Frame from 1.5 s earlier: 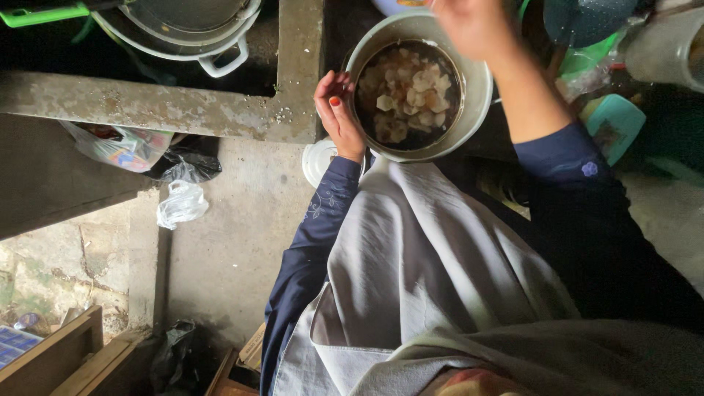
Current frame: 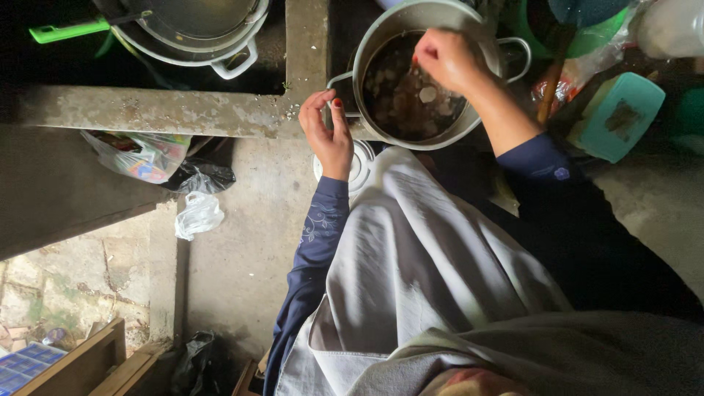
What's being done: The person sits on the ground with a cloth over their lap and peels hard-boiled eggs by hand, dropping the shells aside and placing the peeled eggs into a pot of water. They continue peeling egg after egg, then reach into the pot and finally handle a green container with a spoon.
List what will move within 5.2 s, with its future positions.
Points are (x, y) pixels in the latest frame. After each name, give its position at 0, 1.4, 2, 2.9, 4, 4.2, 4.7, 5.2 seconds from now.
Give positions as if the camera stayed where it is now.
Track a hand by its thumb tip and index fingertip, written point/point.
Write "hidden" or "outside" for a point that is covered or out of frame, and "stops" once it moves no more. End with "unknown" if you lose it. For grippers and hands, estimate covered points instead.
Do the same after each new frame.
small white egg piece: hidden hidden hidden hidden (447, 36) (444, 35) (423, 32) (400, 28)
left hand: (339, 101)/(334, 94) (406, 98)/(402, 77) (403, 97)/(400, 76) (405, 90)/(396, 89) (410, 76)/(401, 65) (409, 70)/(401, 62) (395, 65)/(389, 38) (377, 71)/(370, 45)
right hand: (421, 62)/(424, 54) outside outside (413, 72)/(416, 72) (454, 27)/(466, 13) (447, 25)/(461, 6) (427, 20)/(426, 12) (412, 14)/(400, 17)

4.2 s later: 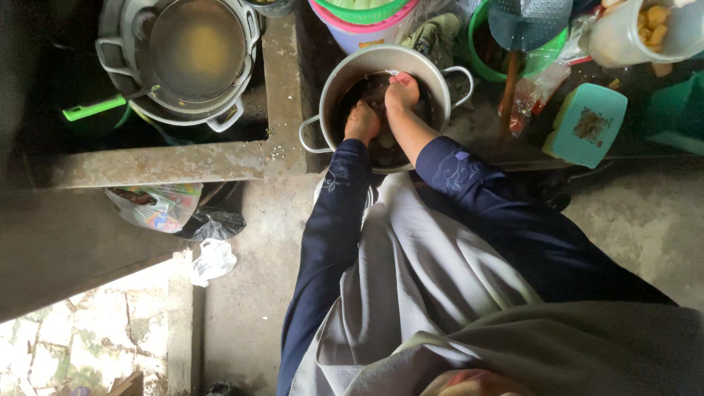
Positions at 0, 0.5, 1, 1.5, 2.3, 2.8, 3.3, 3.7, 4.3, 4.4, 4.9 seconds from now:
small white egg piece: (393, 74) (375, 73) (353, 73) (352, 83) (350, 79) (358, 53) hidden hidden hidden hidden hidden
left hand: (371, 106)/(365, 100) (356, 103)/(349, 82) (337, 110)/(328, 89) (346, 91)/(341, 87) (343, 91)/(345, 87) (344, 97)/(350, 91) (342, 103)/(341, 94) (340, 121)/(343, 102) (348, 124)/(351, 109) stops
right hand: (394, 65)/(402, 49) (376, 64)/(375, 57) (360, 61)/(352, 64) (365, 75)/(360, 76) (359, 80)/(359, 78) (372, 52)/(368, 45) unknown

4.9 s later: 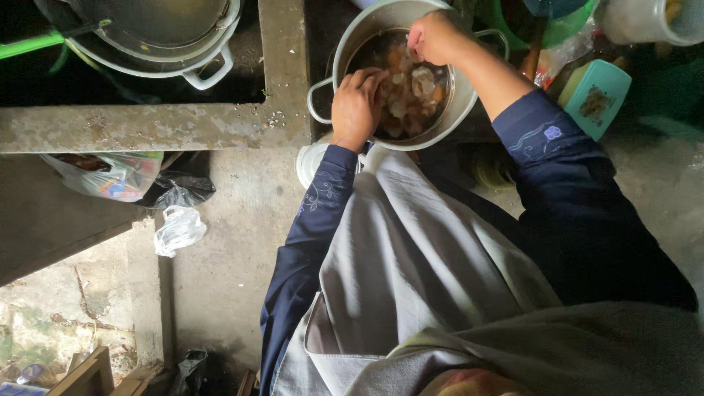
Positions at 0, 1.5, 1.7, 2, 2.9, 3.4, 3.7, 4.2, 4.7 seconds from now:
left hand: (379, 90)/(384, 73) (371, 79)/(371, 71) (364, 79)/(363, 69) (354, 77)/(354, 68) (317, 98)/(313, 92) (291, 133)/(285, 130) (288, 136)/(281, 133) (288, 136)/(282, 132) (279, 143)/(274, 140)

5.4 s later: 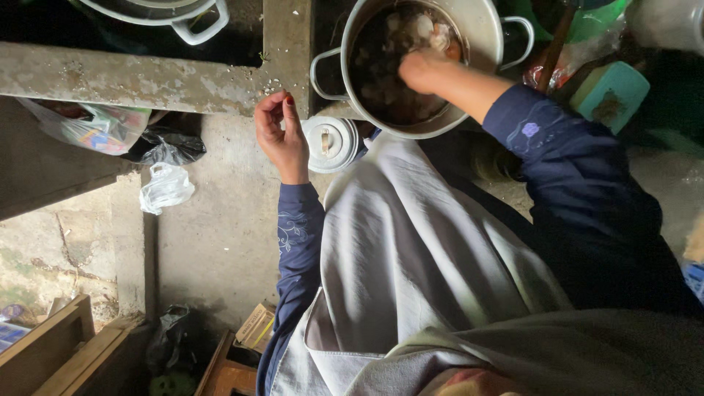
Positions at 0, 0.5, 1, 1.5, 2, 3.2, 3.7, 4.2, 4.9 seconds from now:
two-handled aluminium pot: (421, 58) (421, 58) (423, 72) (405, 62) (418, 51) stops
left hand: (288, 100)/(283, 96) (339, 79)/(332, 62) (385, 80)/(385, 66) (382, 79)/(371, 62) (323, 159)/(309, 148) (330, 261)/(323, 267) (342, 253)/(337, 256) (353, 252)/(348, 254) (359, 256)/(356, 256)
right hand: (412, 74)/(412, 75) (417, 42)/(415, 36) (451, 47)/(447, 43) (436, 85)/(433, 79) (438, 103)/(431, 95) unknown

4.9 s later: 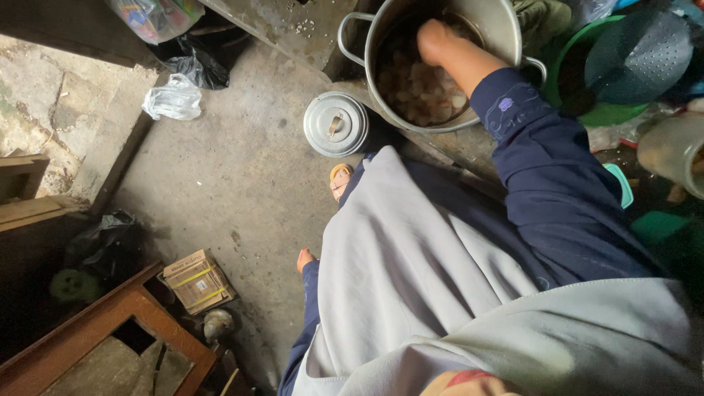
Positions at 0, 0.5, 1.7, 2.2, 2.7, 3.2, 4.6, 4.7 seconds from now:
left hand: (301, 237)/(300, 237) (297, 231)/(295, 231) (302, 232)/(301, 230) (301, 228)/(299, 226) (299, 212)/(297, 211) (304, 214)/(301, 212) (283, 203)/(280, 202) (283, 204)/(280, 204)
right hand: (422, 52)/(421, 44) (409, 42)/(400, 40) (426, 105)/(425, 100) (422, 53)/(417, 52) (438, 45)/(428, 43) (422, 46)/(414, 40) (397, 69)/(399, 69) (402, 64)/(402, 64)

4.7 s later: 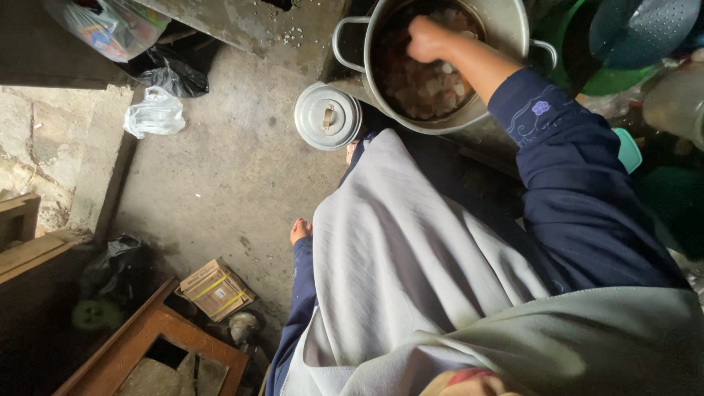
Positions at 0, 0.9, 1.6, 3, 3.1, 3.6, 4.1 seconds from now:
left hand: (298, 208)/(294, 207) (284, 189)/(280, 187) (283, 184)/(280, 183) (288, 184)/(285, 183) (287, 185)/(285, 184) (288, 187)/(286, 185) (286, 192)/(284, 190)
right hand: (406, 50)/(405, 50) (393, 58)/(392, 54) (403, 33)/(394, 26) (429, 51)/(425, 43) (432, 49)/(426, 41) (418, 44)/(416, 33) (412, 45)/(414, 30)

